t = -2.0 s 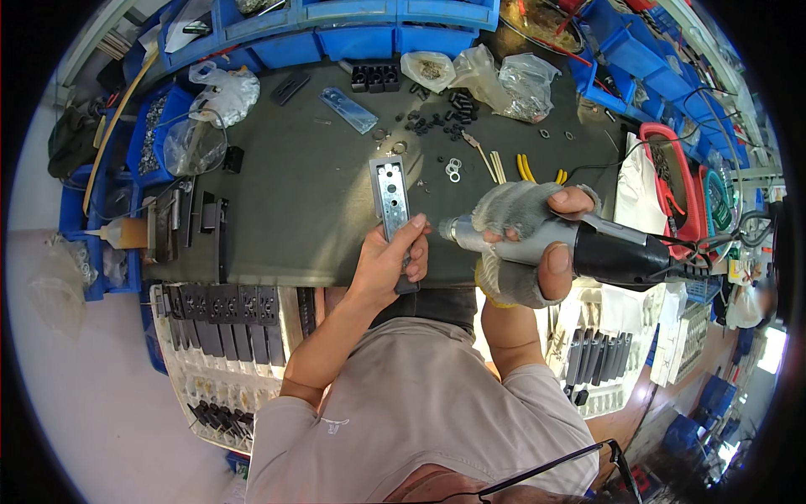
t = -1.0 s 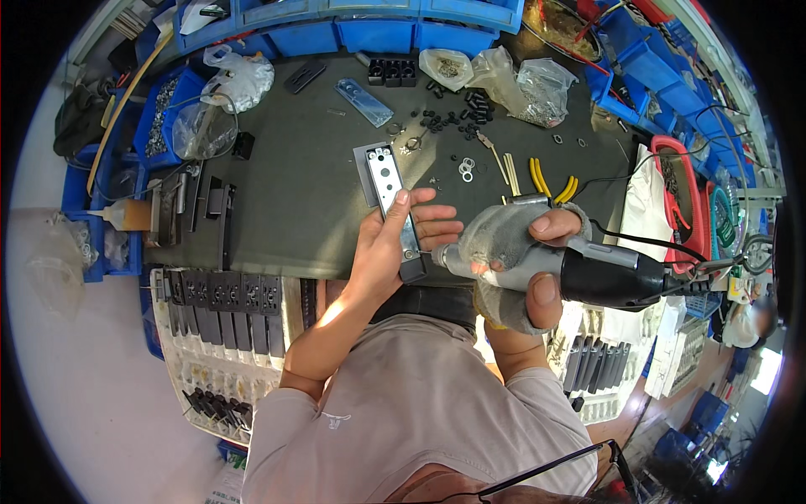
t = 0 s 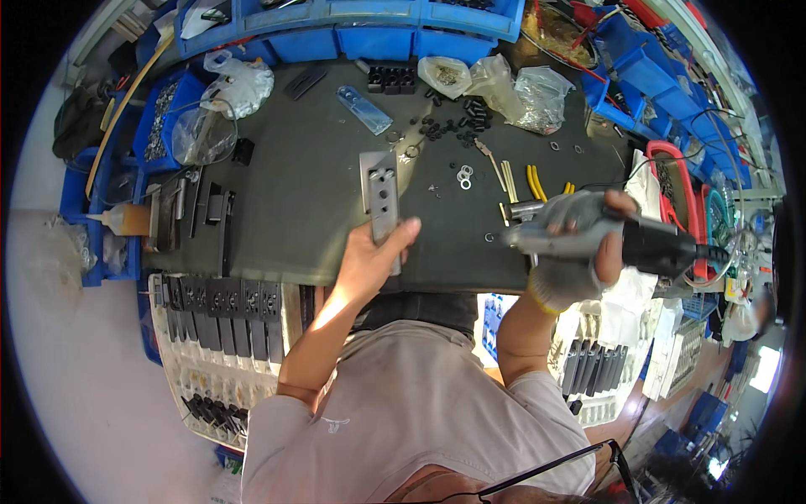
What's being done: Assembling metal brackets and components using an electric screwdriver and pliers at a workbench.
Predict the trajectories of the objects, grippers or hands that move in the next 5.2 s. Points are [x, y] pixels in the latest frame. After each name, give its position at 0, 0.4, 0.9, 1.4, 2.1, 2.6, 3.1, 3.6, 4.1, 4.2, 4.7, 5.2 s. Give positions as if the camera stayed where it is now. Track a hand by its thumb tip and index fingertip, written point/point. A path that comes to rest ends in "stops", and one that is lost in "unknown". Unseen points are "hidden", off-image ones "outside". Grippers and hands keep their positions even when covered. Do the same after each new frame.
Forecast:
grey and black electric screwdriver: [611, 242] [611, 130] stops
dark grey metal handle assembly: [383, 212] [350, 225] [377, 245] [371, 241] [244, 438] [263, 433] [259, 438] [259, 438] [259, 438] [259, 438] hidden hidden
dark grey metal handle assembly: [223, 224] [223, 224] [223, 224] [223, 224] [223, 224] [223, 224] [223, 224] [217, 226] [262, 245] [285, 256] [335, 247] [346, 238]
left hand: [407, 219]/[408, 235] [345, 230]/[354, 242] [373, 267]/[372, 271] [381, 286]/[358, 215] [262, 435]/[239, 428] [276, 434]/[253, 428] [263, 449]/[252, 448] [230, 238]/[218, 236] [265, 242]/[277, 238] [289, 256]/[302, 245] [344, 259]/[356, 241] [356, 251]/[367, 233]
right hand: [615, 246]/[614, 188] [613, 207]/[627, 213] [427, 244]/[429, 267] [406, 265]/[417, 262] [290, 355]/[306, 369] [310, 348]/[318, 357] [316, 341]/[324, 350] [354, 279]/[353, 290] [364, 239]/[360, 250] [378, 216]/[377, 220] [458, 117]/[459, 115] [435, 105]/[439, 100]

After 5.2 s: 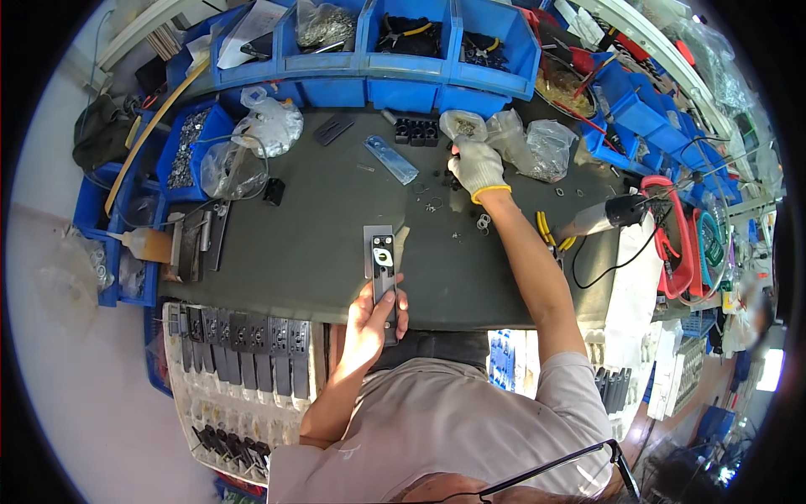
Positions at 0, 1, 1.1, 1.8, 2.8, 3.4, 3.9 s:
dark grey metal handle assembly: [383, 280] [374, 273] [371, 274] [338, 271] [368, 266] [382, 274] [395, 283]
silver metal plate with holes: [390, 159] [390, 159] [390, 159] [388, 165] [384, 272] [383, 274] [394, 281]
left hand: [391, 292]/[399, 276] [396, 295]/[399, 299] [394, 294]/[397, 298] [356, 279]/[356, 266] [355, 269]/[383, 259] [387, 275]/[401, 276] [401, 282]/[415, 282]
right hand: [455, 156]/[459, 152] [393, 269]/[399, 261] [389, 268]/[396, 260] [398, 170]/[408, 172] [402, 284]/[401, 287] [410, 289]/[422, 288] [587, 256]/[591, 255]

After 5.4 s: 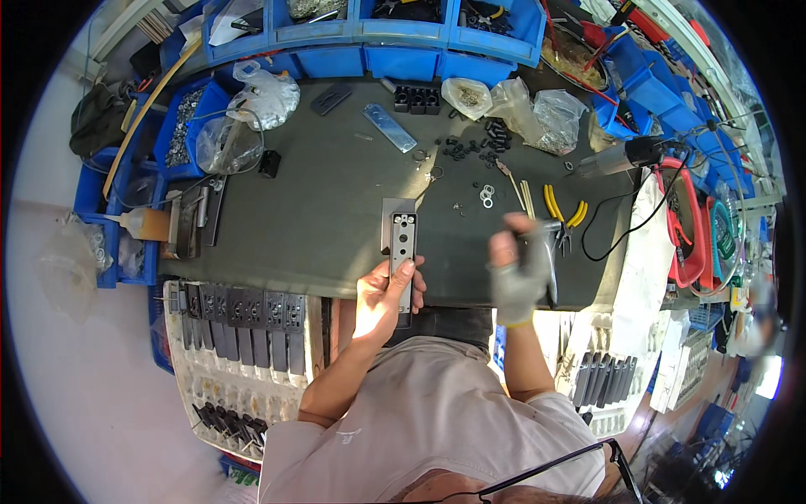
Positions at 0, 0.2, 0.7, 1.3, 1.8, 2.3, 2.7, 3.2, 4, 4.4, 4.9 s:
grey and black electric screwdriver: [630, 154] [630, 154] [629, 133] [619, 222] [611, 248] [605, 251] [605, 254] [599, 253] [585, 259] [582, 263] [578, 264]
dark grey metal handle assembly: [401, 258] [396, 257] [420, 208] [451, 197] [415, 233] [419, 233] [422, 235] [427, 243] stops
silver metal plate with holes: [402, 261] [397, 260] [429, 213] [425, 225] [420, 237] [423, 238] [425, 239] [431, 244] stops
left hand: [411, 262]/[423, 265] [403, 260]/[414, 262] [433, 224]/[425, 218] [449, 214]/[442, 205] [440, 240]/[437, 257] [443, 243]/[439, 260] [445, 244]/[443, 262] [438, 252]/[449, 257] [443, 256]/[451, 260] [443, 257]/[451, 259] [445, 250]/[444, 273]
right hand: [501, 236]/[512, 222] [598, 197]/[638, 198] [589, 127]/[599, 117] [568, 250]/[564, 190] [582, 263]/[561, 215] [576, 262]/[558, 216] [579, 259]/[560, 216] [571, 264]/[557, 215] [555, 268]/[551, 234] [554, 274]/[550, 242] [548, 275]/[546, 243]

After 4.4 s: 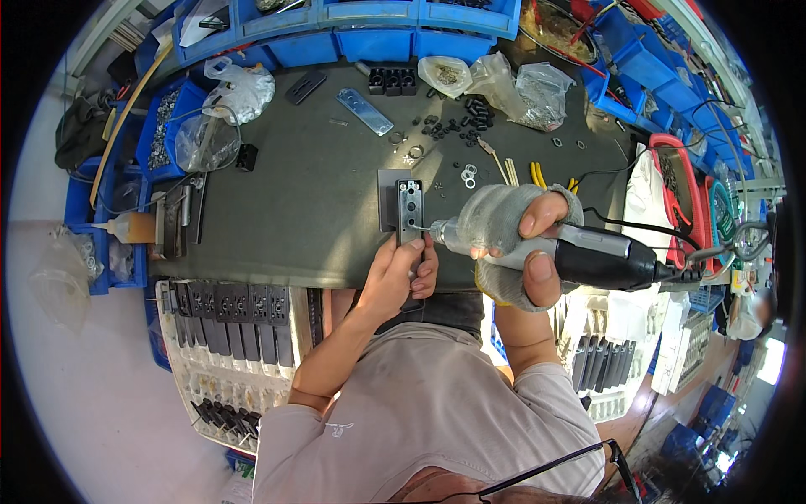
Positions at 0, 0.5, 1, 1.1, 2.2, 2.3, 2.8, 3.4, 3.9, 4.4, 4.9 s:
grey and black electric screwdriver: [554, 251] [552, 253] [577, 247] [575, 247] [560, 257] [560, 258] [556, 248] [593, 250] [604, 241] [587, 245] [585, 258]
dark grey metal handle assembly: [404, 228] [406, 228] [404, 233] [406, 233] [407, 229] [407, 230] [408, 230] [400, 210] [434, 168] [405, 210] [406, 218]
silver metal plate with holes: [411, 229] [411, 229] [408, 231] [410, 232] [413, 233] [413, 233] [413, 233] [410, 212] [408, 211] [406, 209] [408, 217]
left hand: [420, 243]/[429, 245] [421, 236]/[422, 260] [414, 236]/[429, 240] [416, 237]/[430, 242] [423, 246]/[432, 253] [423, 246]/[432, 253] [422, 244]/[429, 257] [415, 222]/[413, 233] [434, 188]/[425, 178] [428, 211]/[422, 231] [428, 221]/[434, 234]
right hand: [530, 261]/[527, 225] [523, 262]/[523, 225] [583, 263]/[556, 200] [575, 263]/[550, 199] [543, 268]/[535, 228] [543, 268]/[534, 232] [541, 265]/[523, 204] [613, 273]/[580, 201] [611, 250]/[584, 196] [596, 260]/[565, 198] [596, 278]/[565, 209]

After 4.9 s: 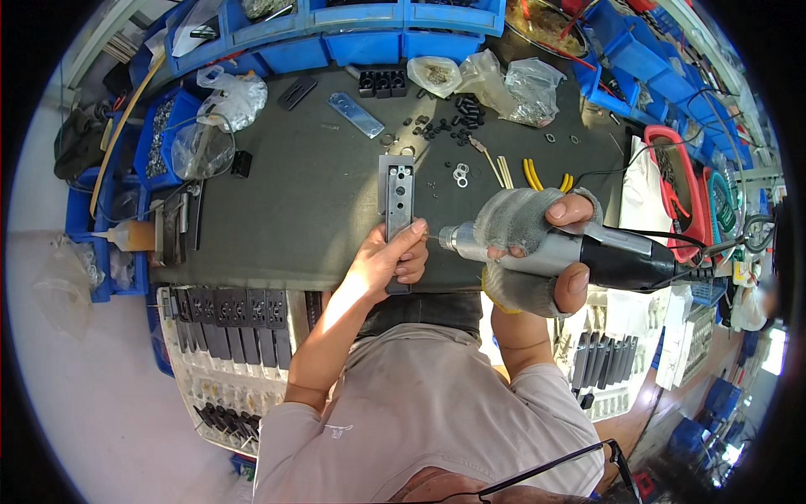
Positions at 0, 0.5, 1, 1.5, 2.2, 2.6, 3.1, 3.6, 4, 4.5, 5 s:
grey and black electric screwdriver: [574, 253] [573, 251] [569, 251] [550, 277] [533, 279] [571, 273] [593, 250] [580, 242] [566, 245] [567, 249] [568, 259]
dark grey metal handle assembly: [398, 219] [399, 220] [399, 222] [397, 218] [396, 214] [392, 195] [424, 167] [400, 202] [397, 225] [395, 227] [388, 222]
silver metal plate with holes: [399, 218] [401, 219] [401, 222] [403, 214] [404, 210] [401, 192] [402, 197] [403, 202] [399, 221] [396, 222] [391, 218]
left hand: [419, 221]/[427, 234] [421, 222]/[425, 239] [424, 224]/[418, 245] [387, 196]/[429, 216] [388, 193]/[427, 215] [412, 198]/[420, 212] [427, 187]/[419, 176] [421, 211]/[425, 222] [421, 220]/[424, 235] [418, 222]/[424, 236] [398, 206]/[425, 213]
right hand: [585, 273]/[553, 204] [582, 271]/[549, 204] [574, 270]/[544, 207] [556, 311]/[518, 236] [512, 315]/[495, 248] [577, 330]/[540, 229] [602, 265]/[575, 202] [588, 259]/[561, 194] [571, 263]/[541, 195] [572, 265]/[544, 201] [582, 280]/[553, 213]

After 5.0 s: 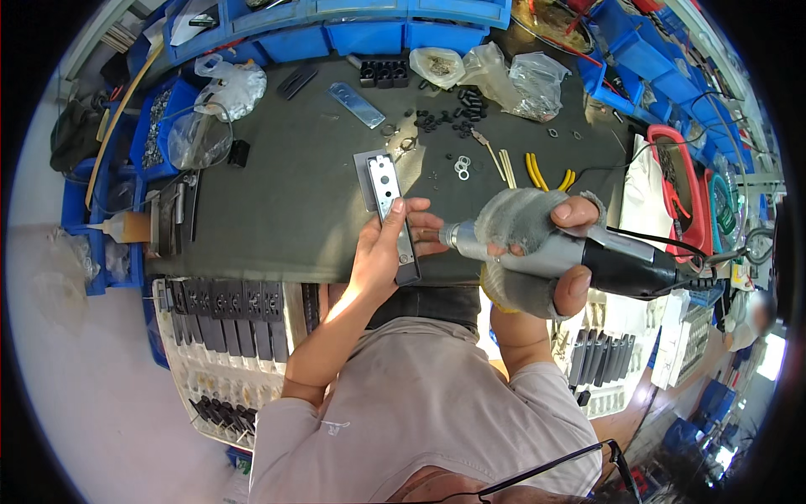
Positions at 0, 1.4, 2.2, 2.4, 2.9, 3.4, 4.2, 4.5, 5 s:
grey and black electric screwdriver: [574, 256] [594, 261] [592, 244] [582, 247] [582, 250] [592, 240] [578, 207] [576, 213] [573, 219]
dark grey metal handle assembly: [388, 214] [384, 174] [410, 183] [405, 211] [409, 217] [409, 221] [417, 230] stops
silver metal plate with holes: [390, 210] hidden [414, 185] [408, 206] [412, 212] [412, 219] [421, 233] [425, 235] [427, 236]
left hand: [398, 198]/[426, 205] [410, 190]/[403, 191] [431, 192]/[423, 203] [429, 208]/[427, 226] [431, 211]/[432, 230] [415, 204]/[437, 237] [425, 226]/[441, 259] [429, 231]/[442, 263] [433, 236]/[441, 265]
right hand: [588, 278]/[558, 209] [613, 294]/[580, 206] [596, 257]/[574, 192] [587, 260]/[565, 197] [589, 283]/[559, 203] [601, 261]/[573, 188] [578, 207]/[555, 149] [581, 220]/[557, 170] [569, 225]/[553, 180]

